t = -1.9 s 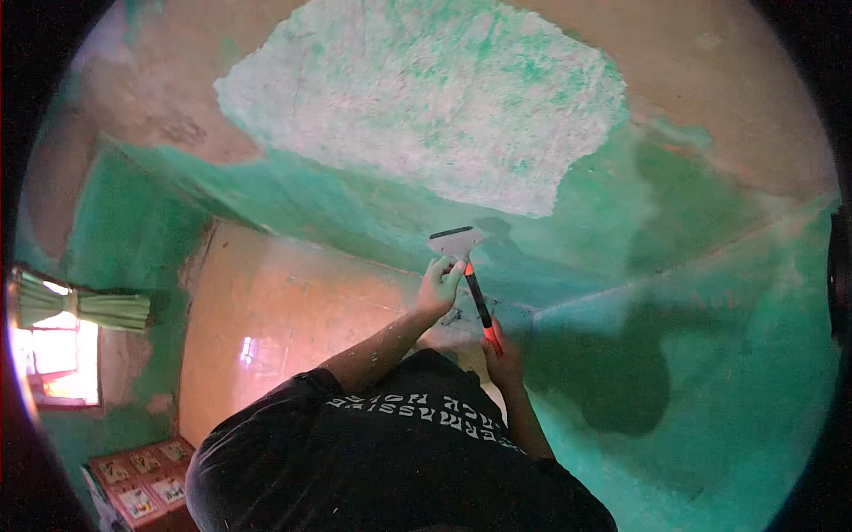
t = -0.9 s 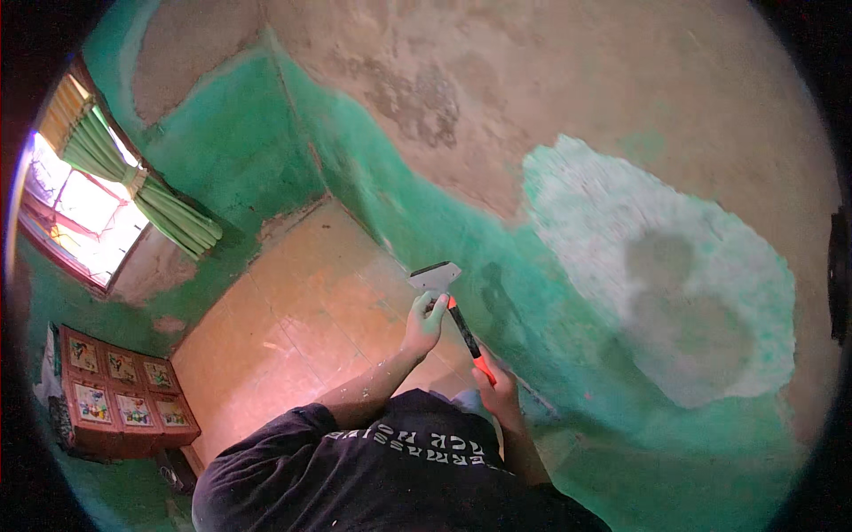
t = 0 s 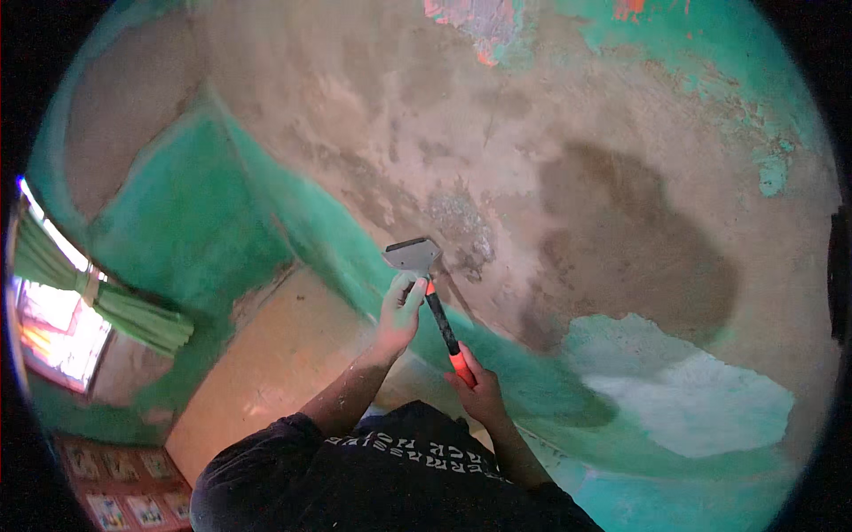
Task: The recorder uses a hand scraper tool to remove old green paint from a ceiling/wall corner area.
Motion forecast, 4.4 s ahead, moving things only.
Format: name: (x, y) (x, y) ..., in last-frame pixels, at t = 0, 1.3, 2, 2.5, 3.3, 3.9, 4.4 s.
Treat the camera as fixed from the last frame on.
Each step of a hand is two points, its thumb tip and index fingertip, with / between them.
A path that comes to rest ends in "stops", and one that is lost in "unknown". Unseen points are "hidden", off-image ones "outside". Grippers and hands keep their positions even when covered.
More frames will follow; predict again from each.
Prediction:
paint scraper with black and orange handle: (439, 313) (430, 266) (362, 89) (325, 56) outside outside outside
left hand: (421, 284)/(426, 290) (423, 226)/(433, 237) (354, 63)/(368, 55) (325, 37)/(337, 34) outside (269, 8)/outside (267, 9)/outside
right hand: (447, 376)/(461, 341) (409, 339)/(436, 313) (349, 187)/(381, 150) (302, 140)/(325, 102) (255, 7)/outside outside outside

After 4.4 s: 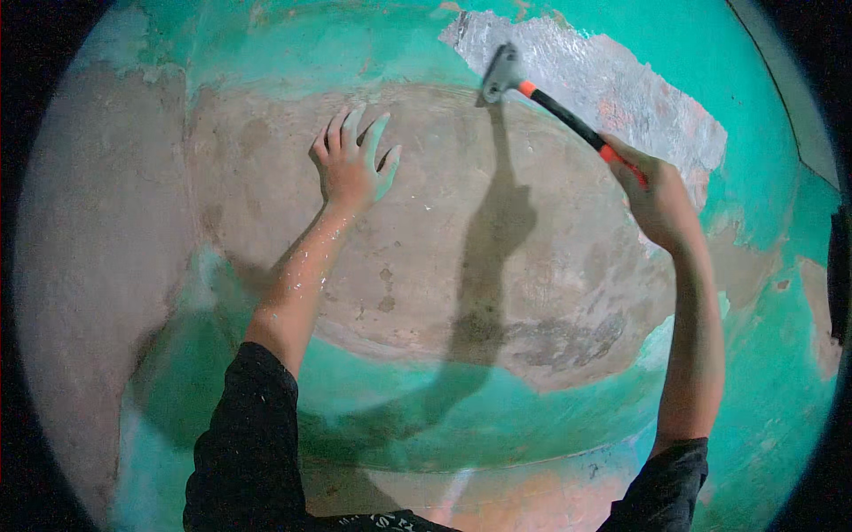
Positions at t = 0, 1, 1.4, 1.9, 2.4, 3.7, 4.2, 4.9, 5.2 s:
paint scraper with black and orange handle: (560, 113) (576, 106) (570, 101) (570, 101) (573, 104) (566, 98) (564, 98) (556, 90) (540, 98)
right hand: (618, 163)/(612, 144) (627, 148)/(617, 122) (625, 149)/(618, 124) (627, 147)/(616, 123) (623, 151)/(613, 127) (612, 133)/(598, 109) (621, 142)/(612, 118) (608, 130)/(600, 108) (590, 138)/(587, 122)

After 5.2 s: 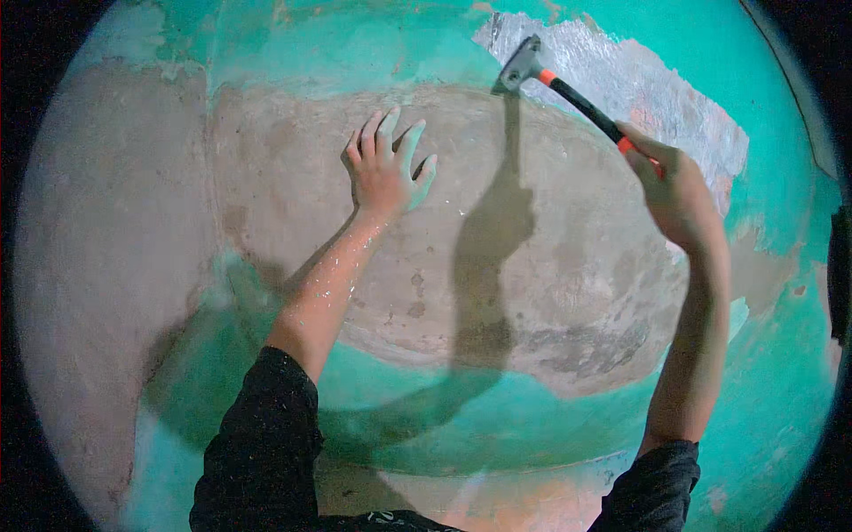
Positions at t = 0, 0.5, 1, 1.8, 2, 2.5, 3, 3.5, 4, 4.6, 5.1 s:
paint scraper with black and orange handle: (578, 101) (581, 103) (581, 98) (586, 108) (591, 101) (585, 96) (561, 82) (573, 97) stops
right hand: (629, 144)/(623, 126) (621, 141)/(617, 123) (623, 137)/(618, 119) (638, 153)/(632, 131) (641, 141)/(632, 120) (635, 139)/(626, 116) (618, 131)/(610, 109) (632, 152)/(624, 128) (626, 148)/(620, 125) (619, 159)/(612, 131) (614, 155)/(606, 128)

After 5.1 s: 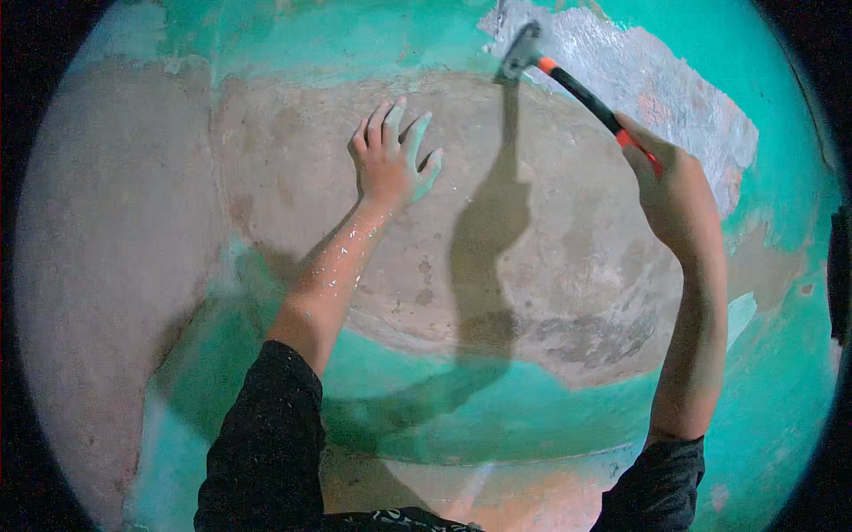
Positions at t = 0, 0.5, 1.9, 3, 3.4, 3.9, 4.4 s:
paint scraper with black and orange handle: (579, 92) (564, 85) (571, 66) (573, 69) (557, 52) (554, 51) (554, 60)
right hand: (622, 147)/(615, 120) (614, 140)/(609, 116) (623, 100)/(613, 83) (622, 114)/(614, 92) (612, 97)/(602, 78) (611, 95)/(602, 77) (612, 105)/(603, 85)

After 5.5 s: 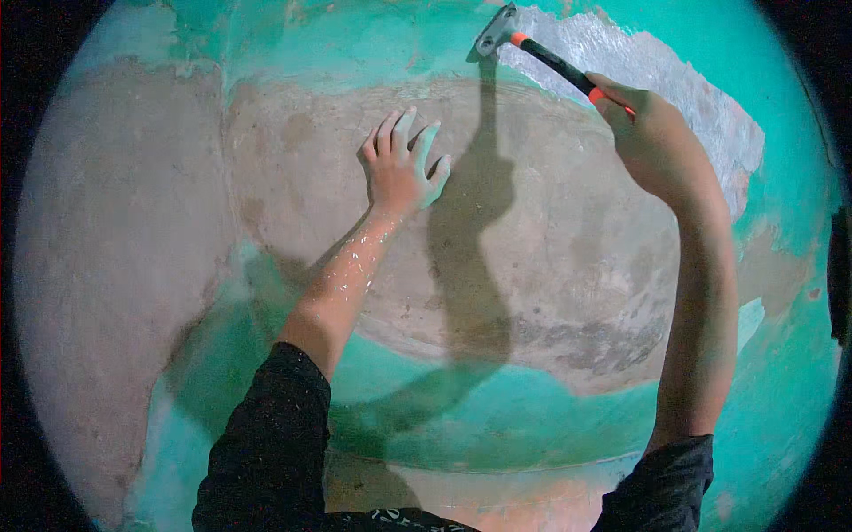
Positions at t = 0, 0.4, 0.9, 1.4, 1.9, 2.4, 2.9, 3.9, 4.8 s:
paint scraper with black and orange handle: (551, 60) (568, 72) (556, 78) (542, 57) (541, 59) (540, 66) (569, 91) (587, 113) (613, 130)
left hand: (444, 161)/(436, 124) (444, 162)/(436, 125) (442, 162)/(435, 125) (441, 160)/(434, 123) (443, 162)/(436, 126) (442, 159)/(434, 123) (441, 159)/(433, 125) (442, 158)/(433, 123) (527, 115)/(506, 91)
right hand: (608, 104)/(598, 88) (616, 106)/(602, 84) (611, 134)/(604, 112) (614, 107)/(596, 88) (611, 114)/(588, 89) (608, 119)/(589, 103) (625, 139)/(612, 119) (634, 163)/(624, 142) (649, 190)/(643, 163)

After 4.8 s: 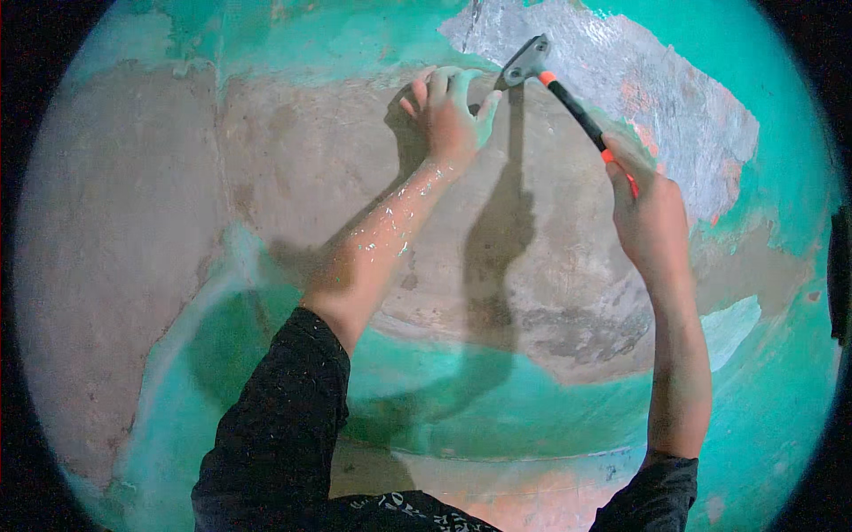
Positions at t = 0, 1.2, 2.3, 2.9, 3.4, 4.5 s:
paint scraper with black and orange handle: (574, 106) (519, 64) (519, 63) (516, 70) (502, 64) (539, 76)
left hand: (496, 98)/(474, 76) (462, 65)/(447, 61) (457, 63)/(443, 56) (446, 54)/(436, 47) (444, 45)/(435, 34) (477, 76)/(464, 70)
right hand: (613, 165)/(607, 139) (571, 115)/(565, 95) (565, 110)/(561, 88) (552, 113)/(553, 92) (541, 118)/(541, 93) (605, 142)/(594, 110)

